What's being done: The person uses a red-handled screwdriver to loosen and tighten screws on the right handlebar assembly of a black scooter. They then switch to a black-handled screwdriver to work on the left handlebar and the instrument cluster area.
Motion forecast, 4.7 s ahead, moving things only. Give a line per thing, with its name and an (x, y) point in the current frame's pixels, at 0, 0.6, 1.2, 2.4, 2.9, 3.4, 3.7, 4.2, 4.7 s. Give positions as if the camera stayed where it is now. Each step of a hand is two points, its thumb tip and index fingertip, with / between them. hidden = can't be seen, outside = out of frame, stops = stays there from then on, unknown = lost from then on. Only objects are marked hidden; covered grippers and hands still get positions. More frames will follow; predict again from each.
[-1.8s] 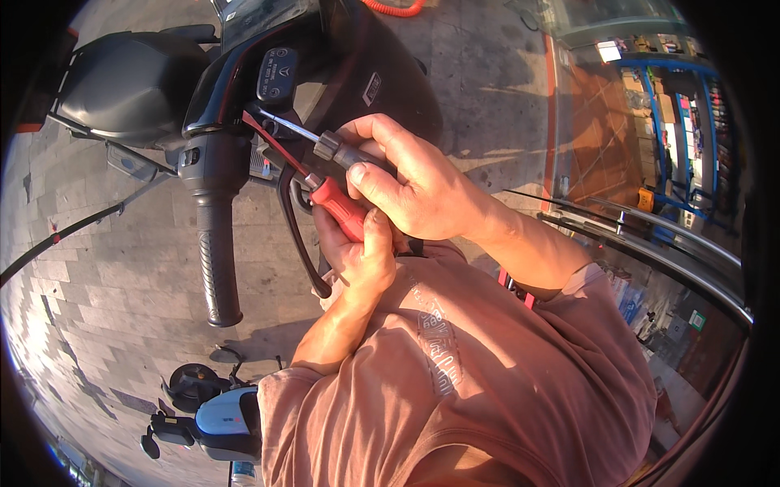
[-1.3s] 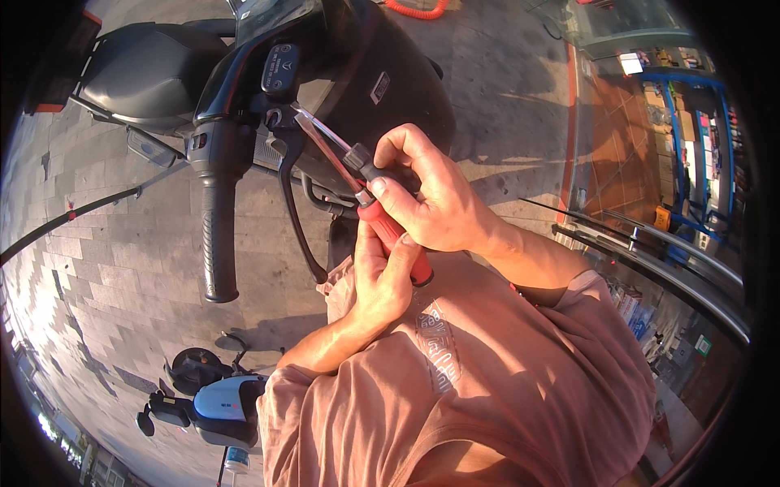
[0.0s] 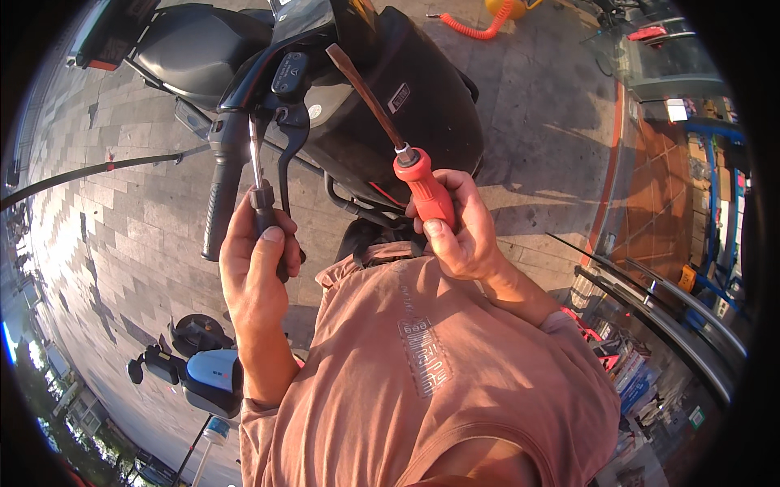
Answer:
red-handled screwdriver: (412, 167) (413, 153) (367, 165) (306, 174) (301, 183) (307, 187) (304, 186) (418, 151) (406, 111)
black-handled screwdriver: (263, 205) (302, 159) (309, 153) (331, 156) (312, 156) (315, 157) (323, 161) (316, 162) (312, 157)
left hand: (272, 218)/(263, 182) (302, 171)/(316, 154) (333, 159)/(341, 162) (363, 179)/(358, 158) (297, 215)/(343, 148) (305, 206)/(347, 161) (313, 175)/(348, 160) (354, 170)/(346, 161) (342, 167)/(342, 159)
right hand: (426, 221)/(426, 178) (432, 206)/(429, 168) (411, 221)/(401, 169) (325, 266)/(336, 183) (292, 251)/(317, 186) (320, 245)/(330, 177) (311, 251)/(320, 187) (426, 206)/(425, 157) (431, 149)/(428, 121)

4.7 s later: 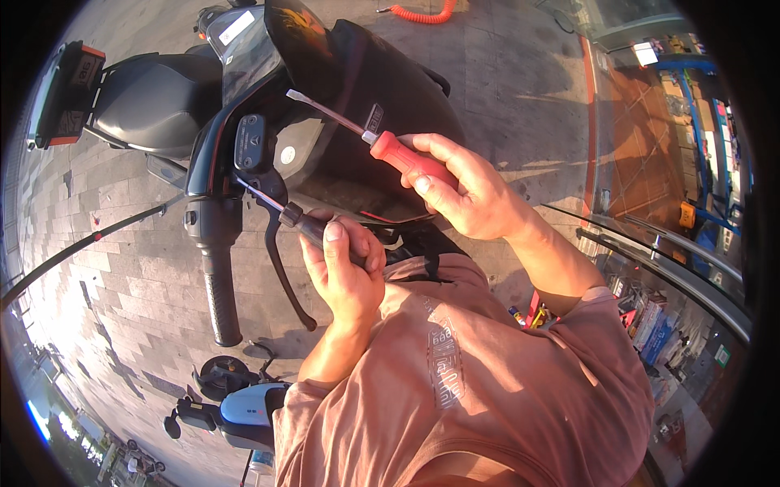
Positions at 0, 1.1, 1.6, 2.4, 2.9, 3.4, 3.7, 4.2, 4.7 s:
red-handled screwdriver: (385, 146) (399, 106) (271, 82) (406, 229) (498, 267) (395, 318) (259, 289) (24, 216) (94, 120)
black-handled screwdriver: (297, 219) (202, 146) (201, 142) (202, 142) (199, 146) (163, 192) (165, 182) (185, 202) (174, 124)
black scooter handlebar assembly: (247, 88) (239, 101) (243, 103) (251, 95) stops
left hand: (332, 224)/(329, 213) (237, 182)/(201, 141) (239, 183)/(217, 144) (243, 181)/(215, 137) (198, 136)/(217, 144) (164, 184)/(170, 182) (166, 179)/(171, 177) (186, 200)/(191, 199) (179, 131)/(182, 129)
right hand: (421, 185)/(410, 151) (437, 115)/(412, 95) (371, 27)/(271, 49) (497, 296)/(440, 220) (501, 321)/(514, 261) (389, 321)/(391, 315) (253, 314)/(268, 296) (25, 258)/(26, 228) (83, 162)/(100, 126)

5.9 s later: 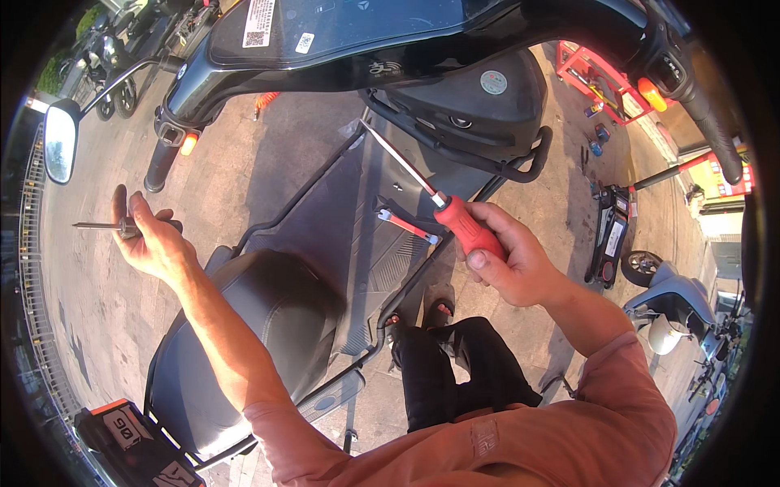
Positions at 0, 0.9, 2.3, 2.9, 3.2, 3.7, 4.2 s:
red-handled screwdriver: (451, 213) (331, 142) (511, 146) (534, 124) (532, 114) (527, 108) (517, 101)
black-handled screwdriver: (129, 228) (134, 146) (104, 158) (348, 33) (356, 34) (353, 35) (338, 27)
black scooter handlebar assembly: (372, 55) (279, 89) (347, 13) (403, 33) (374, 24) (384, 26) (408, 18)
left hand: (135, 194)/(120, 187) (155, 124)/(147, 108) (117, 133)/(107, 131) (392, 46)/outside (414, 41)/outside (410, 42)/outside (404, 34)/outside
right hand: (469, 256)/(452, 210) (343, 179)/(343, 139) (500, 186)/(531, 157) (540, 159)/(559, 128) (541, 152)/(555, 119) (529, 146)/(546, 114) (523, 136)/(537, 107)

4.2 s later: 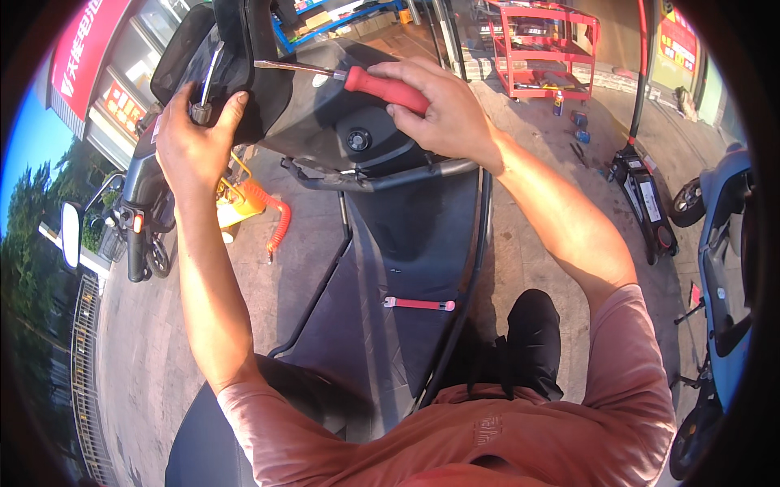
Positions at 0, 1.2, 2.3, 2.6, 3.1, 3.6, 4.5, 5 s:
red-handled screwdriver: (356, 79) (399, 79) (412, 3) (434, 13) (447, 17) (449, 36) (424, 277) (430, 274)
black-handled screwdriver: (201, 112) (318, 120) (336, 41) (339, 41) (338, 38) (336, 45) (400, 311) (388, 251)
black scooter handlebar assembly: (225, 79) (233, 79) (213, 88) (208, 90) (204, 93) (205, 96) (203, 106) (203, 106)
left hand: (241, 93)/(188, 83) (265, 78)/(326, 69) (234, 3)/outside (221, 4)/outside (221, 2)/outside outside (400, 303)/(403, 298) (390, 240)/(392, 237)
right hand: (398, 107)/(375, 70) (379, 140)/(390, 104) (397, 67)/(402, 52) (390, 49)/(394, 67) (378, 30)/(366, 39) (396, 60)/(393, 60) (439, 287)/(435, 275) (413, 271)/(403, 243)

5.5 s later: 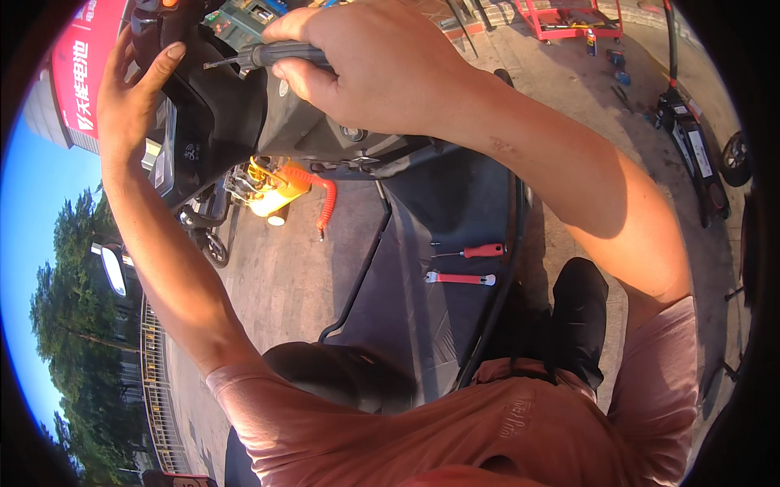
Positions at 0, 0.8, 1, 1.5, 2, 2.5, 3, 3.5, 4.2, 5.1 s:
black-handled screwdriver: (263, 55) (208, 85) (222, 75) (255, 54) (226, 81) (219, 91) (237, 71) (254, 55) (238, 72) (270, 51)
black scooter handlebar assembly: (193, 128) (193, 130) (194, 131) (195, 131) (195, 132) (198, 126) (202, 123) (203, 125) (210, 123) (211, 120)
left hand: (178, 45)/(144, 29) (177, 53)/(165, 35) (173, 55)/(152, 34) (181, 59)/(157, 29) (181, 60)/(165, 32) (179, 58)/(159, 39) (178, 59)/(159, 27) (187, 48)/(162, 17) (195, 41)/(162, 19) (201, 43)/(164, 14)
right hand: (293, 62)/(304, 44) (256, 88)/(250, 71) (253, 92)/(242, 76) (282, 51)/(253, 42) (283, 79)/(287, 68) (282, 89)/(286, 82) (245, 110)/(245, 97) (274, 54)/(248, 42) (279, 68)/(254, 52) (298, 52)/(263, 39)

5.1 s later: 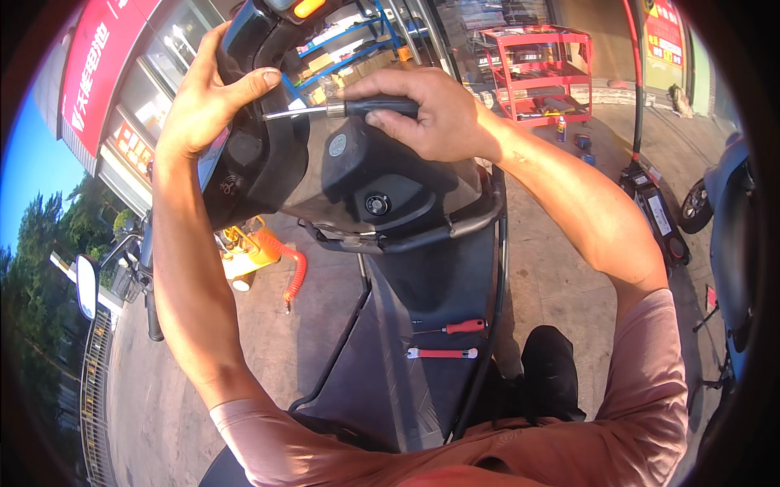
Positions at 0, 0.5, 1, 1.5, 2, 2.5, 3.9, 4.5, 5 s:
black-handled screwdriver: (346, 107) (346, 117) (349, 64) (336, 83) (347, 77) (335, 76) (381, 70) (345, 96) (350, 96)
left hand: (277, 71)/(241, 24) (261, 78)/(240, 19) (257, 79)/(241, 24) (253, 77)/(237, 21) (258, 67)/(236, 22) (246, 57)/(229, 18) (247, 48)/(225, 16) (244, 46)/(215, 18) (246, 47)/(212, 17)
right hand: (372, 118)/(343, 94) (396, 140)/(361, 99) (383, 97)/(359, 48) (362, 129)/(348, 71) (365, 107)/(345, 55) (359, 111)/(343, 52) (428, 113)/(402, 87) (385, 121)/(375, 108) (416, 140)/(414, 132)

